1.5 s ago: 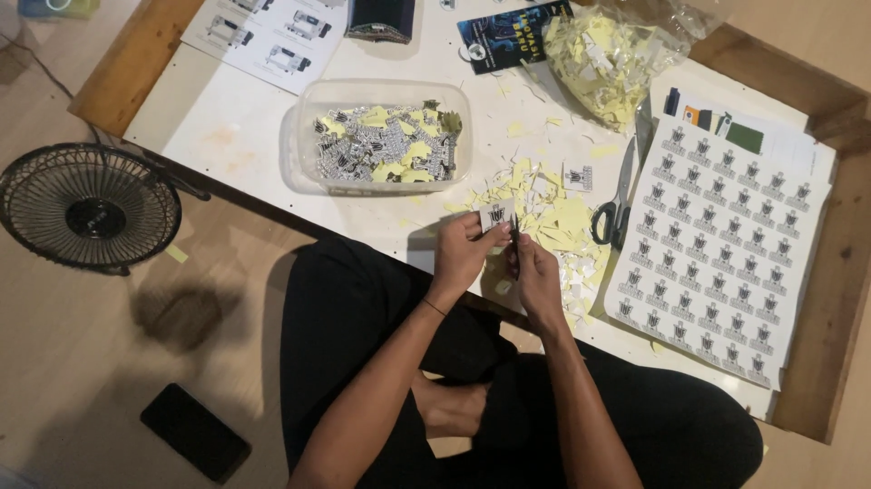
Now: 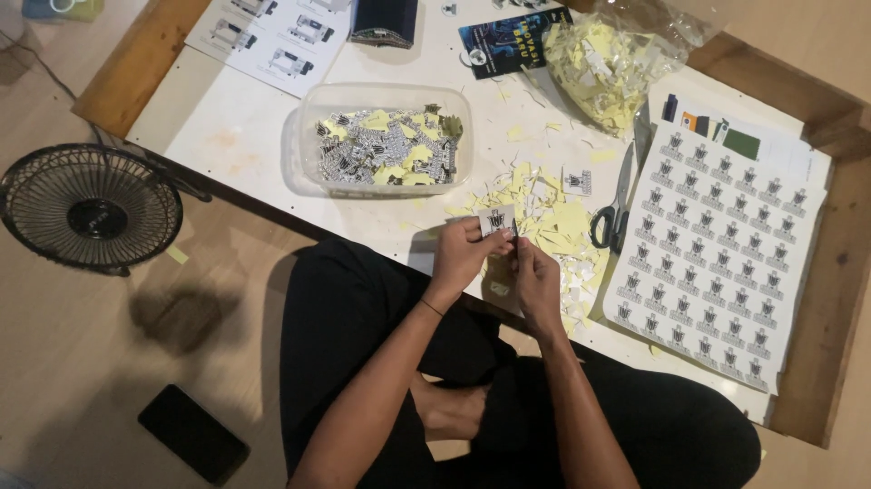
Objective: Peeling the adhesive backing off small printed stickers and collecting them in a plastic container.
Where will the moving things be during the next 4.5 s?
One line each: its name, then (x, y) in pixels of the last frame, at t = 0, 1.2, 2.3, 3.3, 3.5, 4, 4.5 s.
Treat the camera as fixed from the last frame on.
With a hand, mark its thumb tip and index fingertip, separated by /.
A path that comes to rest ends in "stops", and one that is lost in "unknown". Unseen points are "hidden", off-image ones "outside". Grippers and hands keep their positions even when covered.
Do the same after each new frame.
left hand: (515, 230)/(494, 245) (516, 246)/(512, 240) (487, 212)/(487, 216) (504, 219)/(477, 239) (510, 220)/(477, 239) (505, 224)/(478, 242) (502, 224)/(495, 201)
right hand: (525, 237)/(511, 271) (532, 235)/(511, 257) (529, 237)/(509, 251) (525, 241)/(503, 237) (522, 241)/(501, 238) (520, 242)/(505, 233) (517, 241)/(500, 243)

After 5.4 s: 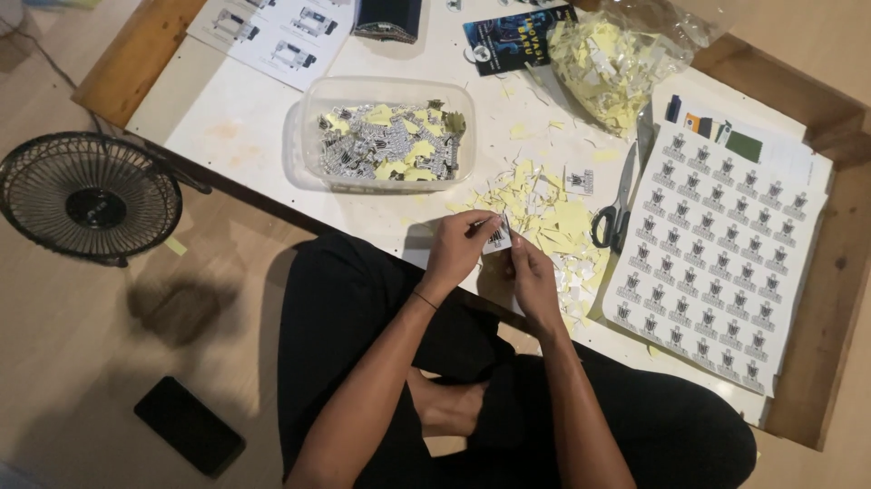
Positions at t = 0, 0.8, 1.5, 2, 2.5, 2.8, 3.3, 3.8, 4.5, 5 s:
small white printed sticker: (497, 235) (496, 238) (497, 236) (490, 231) (499, 240) (499, 240) (498, 240) (497, 240) (497, 238) (518, 235)
small black thread snips: (509, 234) (509, 234) (514, 236) (518, 241) (513, 240) (512, 235) (510, 233) (509, 233) (536, 243) (559, 239)
left hand: (495, 221)/(499, 217) (495, 222)/(499, 222) (493, 220)/(498, 222) (488, 215)/(491, 213) (497, 223)/(499, 222) (499, 226)/(502, 226) (497, 226)/(501, 226) (497, 226)/(501, 225) (494, 221)/(498, 220) (506, 235)/(506, 230)
right hand: (518, 241)/(504, 232) (517, 243)/(505, 231) (524, 244)/(510, 236) (529, 238)/(504, 255) (523, 244)/(504, 257) (520, 246)/(505, 233) (517, 244)/(502, 234) (516, 244)/(503, 235) (513, 237)/(520, 244) (529, 234)/(531, 252)

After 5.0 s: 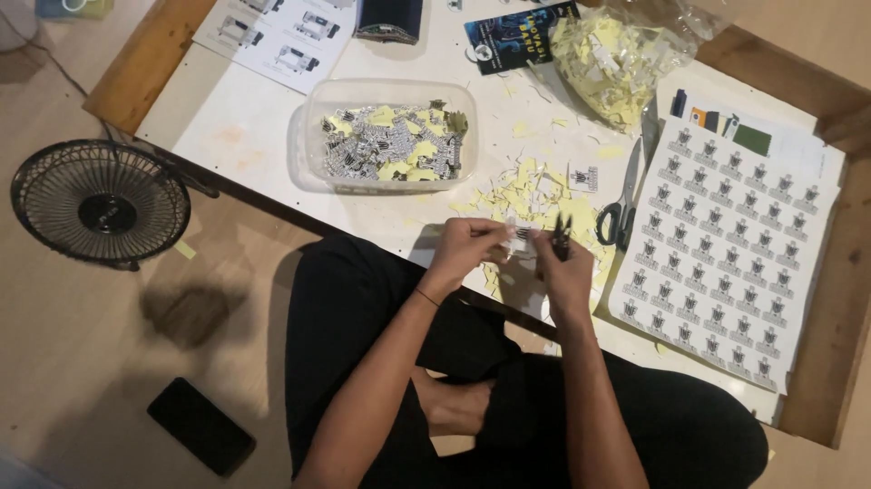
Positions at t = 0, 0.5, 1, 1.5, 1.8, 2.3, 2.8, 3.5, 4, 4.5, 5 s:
small white printed sticker: (521, 234) (507, 207) (505, 206) (504, 207) (508, 209) (508, 214) (495, 205) (507, 214) (512, 219) (516, 240) (504, 222)
small black thread snips: (562, 236) (526, 234) (509, 232) (506, 233) (507, 234) (507, 237) (512, 236) (512, 232) (532, 240) (539, 236) (520, 245)
left hand: (509, 233)/(509, 229) (500, 217)/(492, 212) (498, 217)/(494, 215) (499, 218)/(494, 216) (500, 222)/(495, 218) (498, 224)/(494, 220) (494, 214)/(489, 222) (505, 219)/(489, 230) (509, 229)/(503, 228) (518, 245)/(516, 227) (505, 225)/(496, 213)
right hand: (532, 232)/(534, 251) (535, 232)/(510, 232) (517, 236)/(504, 261) (514, 234)/(505, 268) (514, 233)/(507, 268) (515, 237)/(498, 255) (521, 235)/(503, 252) (516, 229)/(505, 265) (516, 237)/(513, 239) (528, 244)/(530, 251) (527, 236)/(518, 264)

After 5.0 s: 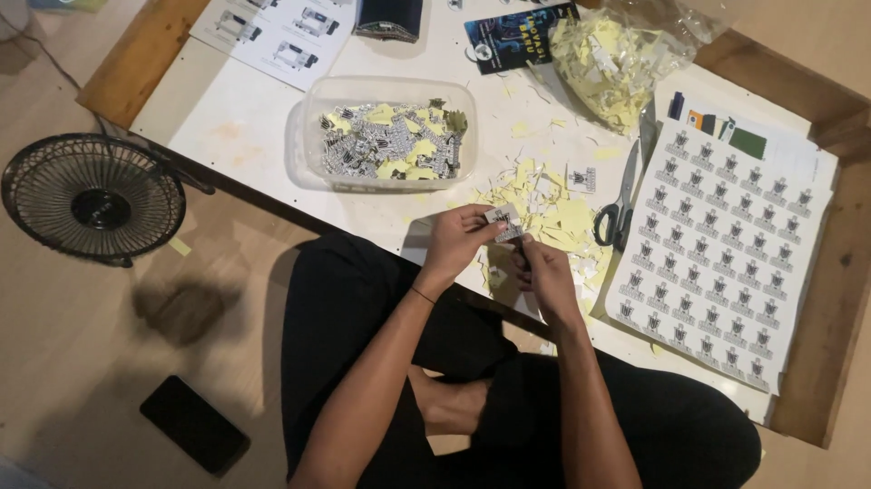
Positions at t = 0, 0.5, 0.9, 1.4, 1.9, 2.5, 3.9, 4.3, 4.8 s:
small white printed sticker: (504, 223) (504, 223) (504, 225) (503, 226) (505, 228) (507, 230) (512, 235) (513, 236) (510, 245)
small black thread snips: (520, 246) (519, 242) (516, 241) (520, 241) (521, 240) (521, 239) (526, 238) (527, 239) (530, 228)
right hand: (527, 236)/(518, 264) (526, 232)/(522, 267) (522, 231)/(519, 271) (529, 233)/(518, 268) (526, 234)/(516, 269) (525, 229)/(515, 267) (528, 232)/(516, 267) (527, 232)/(517, 266) (545, 223)/(519, 237)

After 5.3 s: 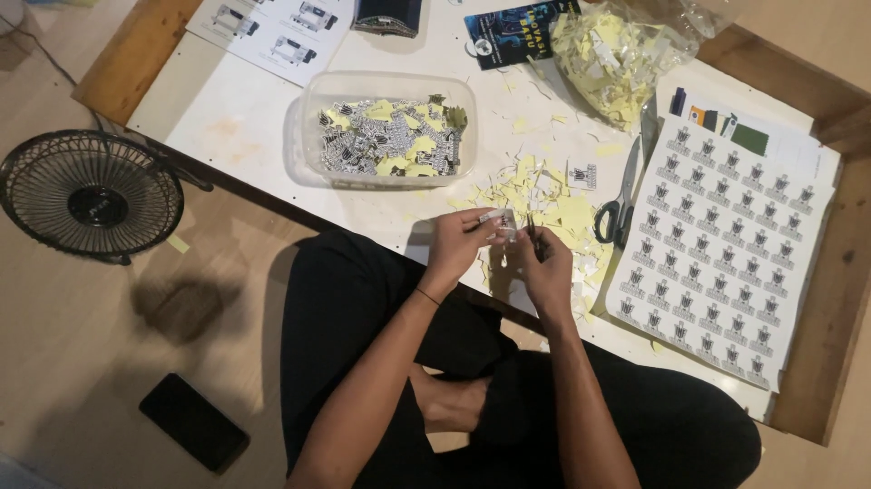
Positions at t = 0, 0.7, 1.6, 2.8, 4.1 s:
small black thread snips: (535, 239) (513, 234) (542, 241) (520, 235) (520, 237)
right hand: (520, 233)/(516, 239) (520, 227)/(500, 243) (524, 231)/(519, 235) (521, 230)/(512, 267) (522, 230)/(516, 272)

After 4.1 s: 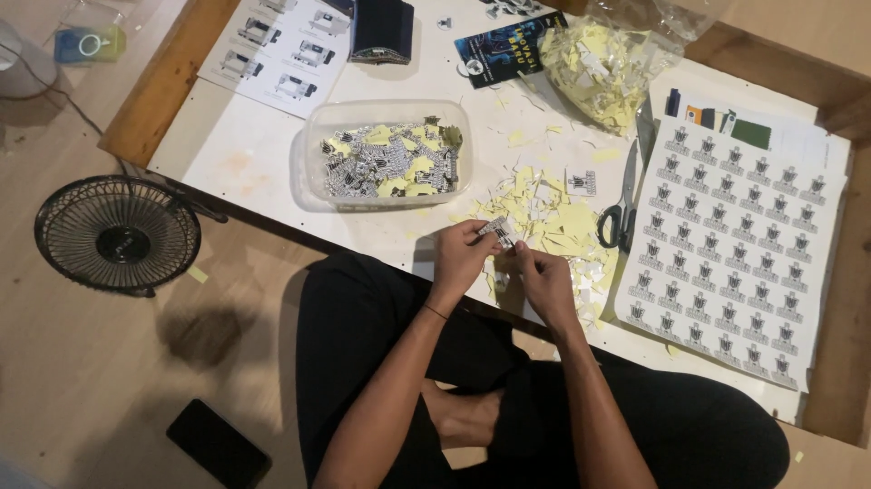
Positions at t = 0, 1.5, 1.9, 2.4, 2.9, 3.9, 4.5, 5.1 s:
small black thread snips: (513, 246) (527, 243) (518, 246) (516, 242) (539, 253) (514, 245) stops
right hand: (515, 239)/(512, 281) (539, 230)/(523, 265) (520, 235)/(524, 282) (518, 236)/(512, 277) (522, 243)/(519, 249) (520, 238)/(509, 264) (520, 240)/(510, 275) (518, 233)/(525, 284)

